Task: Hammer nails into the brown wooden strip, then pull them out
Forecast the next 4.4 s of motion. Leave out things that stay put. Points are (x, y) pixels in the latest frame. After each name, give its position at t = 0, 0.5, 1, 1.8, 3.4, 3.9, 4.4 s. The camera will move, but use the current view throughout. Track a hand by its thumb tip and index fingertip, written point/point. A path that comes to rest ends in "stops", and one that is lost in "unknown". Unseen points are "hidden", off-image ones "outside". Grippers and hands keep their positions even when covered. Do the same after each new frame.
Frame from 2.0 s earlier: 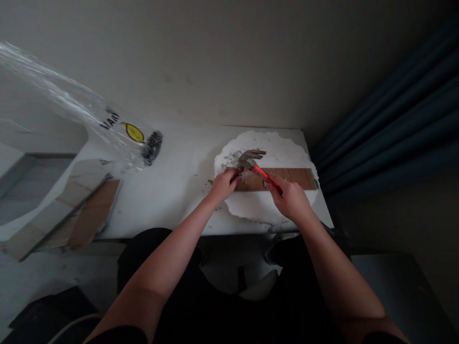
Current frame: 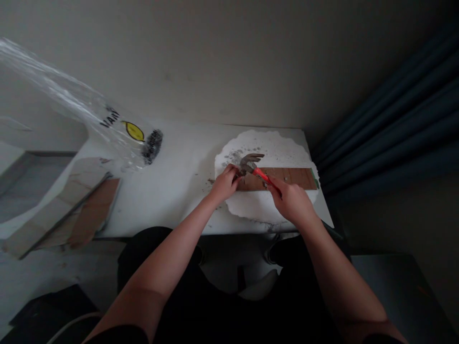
left hand: (240, 178)/(242, 175) (240, 178)/(241, 176) (240, 178)/(241, 177) (229, 174)/(235, 171) (216, 164)/(217, 158) (215, 197)/(215, 194) (207, 207)/(209, 201)

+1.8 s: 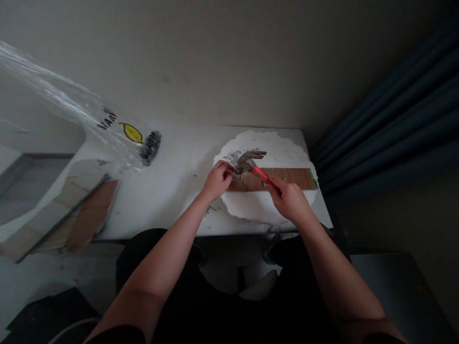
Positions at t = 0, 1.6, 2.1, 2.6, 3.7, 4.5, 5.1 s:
left hand: (228, 175)/(233, 171) (214, 164)/(215, 159) (214, 197)/(213, 194) (205, 207)/(208, 202) (215, 198)/(216, 195) (213, 199)/(217, 197) (211, 204)/(215, 200)

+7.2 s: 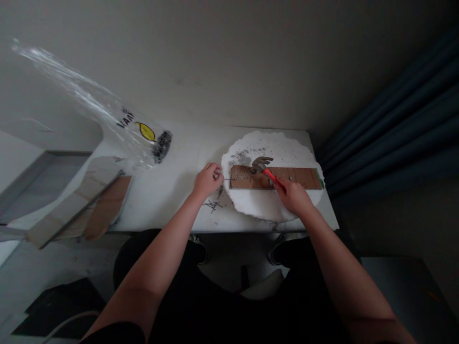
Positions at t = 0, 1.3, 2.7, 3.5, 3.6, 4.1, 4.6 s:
small metal nail: (226, 179) (249, 175) (250, 172) (249, 172) (249, 173) (249, 174) hidden
left hand: (220, 176)/(222, 172) (249, 176)/(249, 174) (249, 177)/(246, 167) (249, 177)/(246, 166) (249, 177)/(247, 167) (243, 174)/(242, 162) (236, 171)/(238, 161)
right hand: (275, 185)/(273, 180) (275, 185)/(274, 179) (280, 180)/(277, 169) (279, 181)/(277, 171) (277, 184)/(274, 174) (276, 184)/(273, 175) (273, 188)/(271, 178)

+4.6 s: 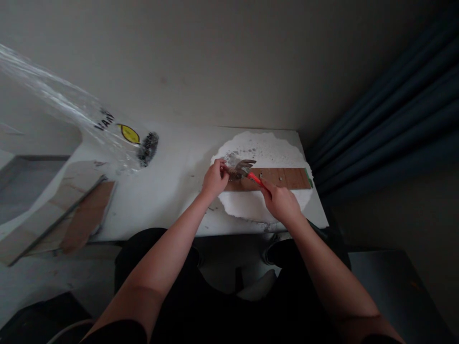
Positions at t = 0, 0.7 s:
claw hammer with red and black handle: (259, 182) (268, 176)
right hand: (262, 190)/(260, 179) (272, 185)/(271, 175)

